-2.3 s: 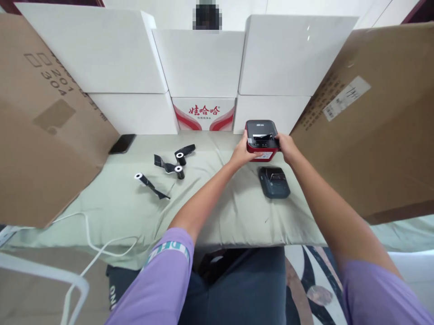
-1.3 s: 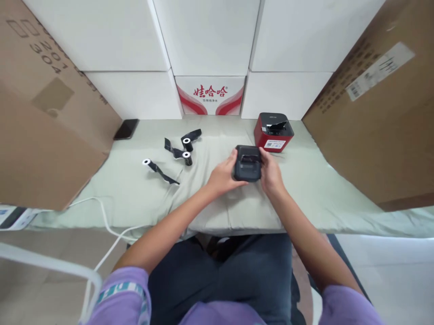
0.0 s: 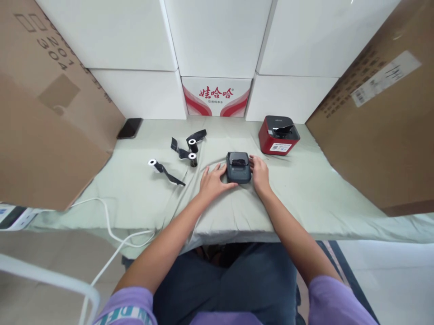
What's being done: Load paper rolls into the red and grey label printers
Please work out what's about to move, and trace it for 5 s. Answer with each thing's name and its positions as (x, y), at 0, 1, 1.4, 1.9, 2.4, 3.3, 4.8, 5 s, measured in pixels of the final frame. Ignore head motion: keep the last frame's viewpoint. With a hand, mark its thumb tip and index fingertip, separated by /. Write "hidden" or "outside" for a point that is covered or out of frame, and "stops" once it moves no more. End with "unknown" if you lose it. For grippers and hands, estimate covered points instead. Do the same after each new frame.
black paper roll with white end: (193, 144) (193, 144) (193, 144) (193, 144) (193, 144) (241, 158) (237, 158) (237, 159)
thin, nearly empty black roll: hidden (239, 158) (234, 131) (205, 135) (210, 146) stops
right hand: (254, 156)/(247, 155) (241, 163)/(237, 159) (234, 137)/(237, 131) (208, 139)/(207, 134) (215, 142)/(212, 139) (241, 157)/(241, 151) (246, 157)/(240, 151) (245, 159)/(239, 152)

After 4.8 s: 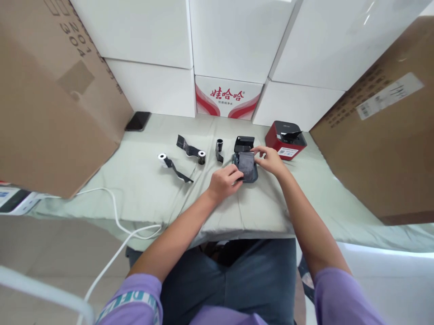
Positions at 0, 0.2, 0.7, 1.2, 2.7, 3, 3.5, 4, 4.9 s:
grey label printer: (245, 166) (244, 166) (246, 167) (246, 169) (247, 168) (258, 174) (298, 174) stops
left hand: (238, 177)/(241, 177) (239, 178)/(241, 177) (247, 185)/(250, 186) (249, 182)/(249, 182) (231, 179)/(243, 168) (235, 185)/(251, 173) (235, 186)/(252, 176) (235, 186)/(251, 177) (287, 138)/(281, 133)
right hand: (254, 159)/(248, 153) (252, 160)/(246, 154) (260, 143)/(257, 137) (248, 161)/(246, 150) (247, 175)/(251, 154) (260, 177)/(267, 159) (302, 176)/(303, 165) (298, 177)/(299, 169) (295, 143)/(294, 140)

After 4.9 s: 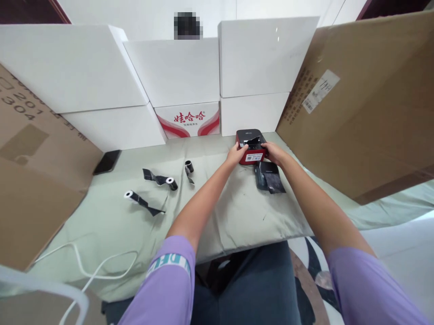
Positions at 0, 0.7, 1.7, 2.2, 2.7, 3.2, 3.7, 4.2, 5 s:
red label printer: (252, 147) (219, 172) (221, 177) (219, 178) (219, 180) (216, 173) (218, 174) (220, 175) hidden
black paper roll with white end: (172, 183) (172, 183) (172, 183) (172, 183) (172, 183) (172, 183) (165, 176) (213, 155) (219, 171)
black paper roll with white end: hidden hidden hidden (217, 162) (175, 154) (176, 164) stops
right hand: (259, 147)/(258, 144) (230, 172)/(225, 164) (221, 167)/(215, 166) (222, 168)/(215, 165) (181, 157)/(170, 154) (182, 161)/(170, 158) (170, 181)/(165, 179) (214, 164)/(213, 151) (217, 154)/(213, 155)

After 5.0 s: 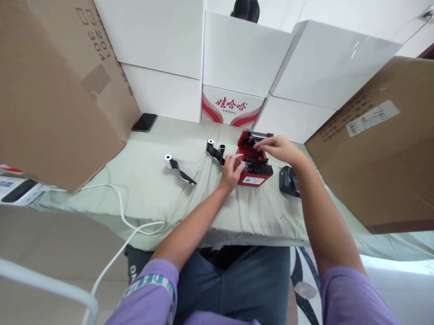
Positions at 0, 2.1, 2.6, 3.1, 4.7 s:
red label printer: hidden (252, 163) (275, 143) (277, 148) (277, 147)
grey label printer: (290, 181) (290, 181) (290, 181) (290, 181) (250, 176)

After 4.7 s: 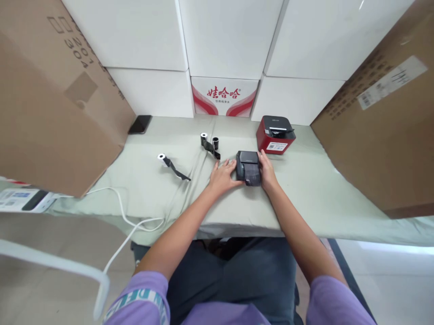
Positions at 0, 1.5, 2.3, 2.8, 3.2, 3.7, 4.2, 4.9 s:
grey label printer: (248, 168) (248, 168) (248, 158) (249, 156) (247, 165) stops
black paper roll with white end: hidden (224, 137) (191, 151) stops
black paper roll with white end: (163, 158) (163, 158) (163, 158) (202, 142) (252, 151) (248, 153) (248, 156) (247, 159)
right hand: (259, 155)/(257, 149) (224, 146)/(222, 131) (169, 152)/(161, 145) (204, 146)/(205, 138) (255, 157)/(261, 148) (254, 156)/(251, 151) (251, 158)/(250, 153) (253, 146)/(253, 138)

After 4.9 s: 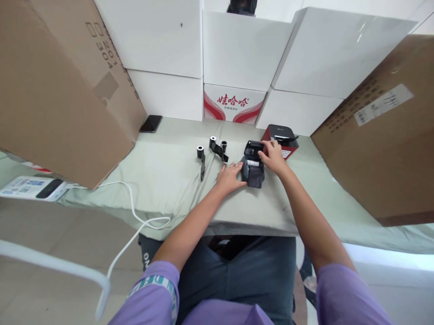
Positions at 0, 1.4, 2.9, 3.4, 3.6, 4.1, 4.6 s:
red label printer: (282, 142) (282, 142) (282, 142) (280, 142) (279, 143) (256, 157) (254, 163)
grey label printer: (253, 171) (253, 171) (292, 174) stops
left hand: (246, 183)/(244, 163) (244, 182)/(242, 163) (243, 181)/(246, 168) (271, 142)/(265, 138) (274, 138)/(270, 134) (244, 153)/(244, 151) (242, 162)/(239, 159)
right hand: (260, 152)/(259, 144) (253, 186)/(260, 165) (296, 190)/(309, 169) (292, 148)/(290, 142) (289, 145)/(286, 141) (270, 159)/(265, 150) (273, 154)/(267, 153)

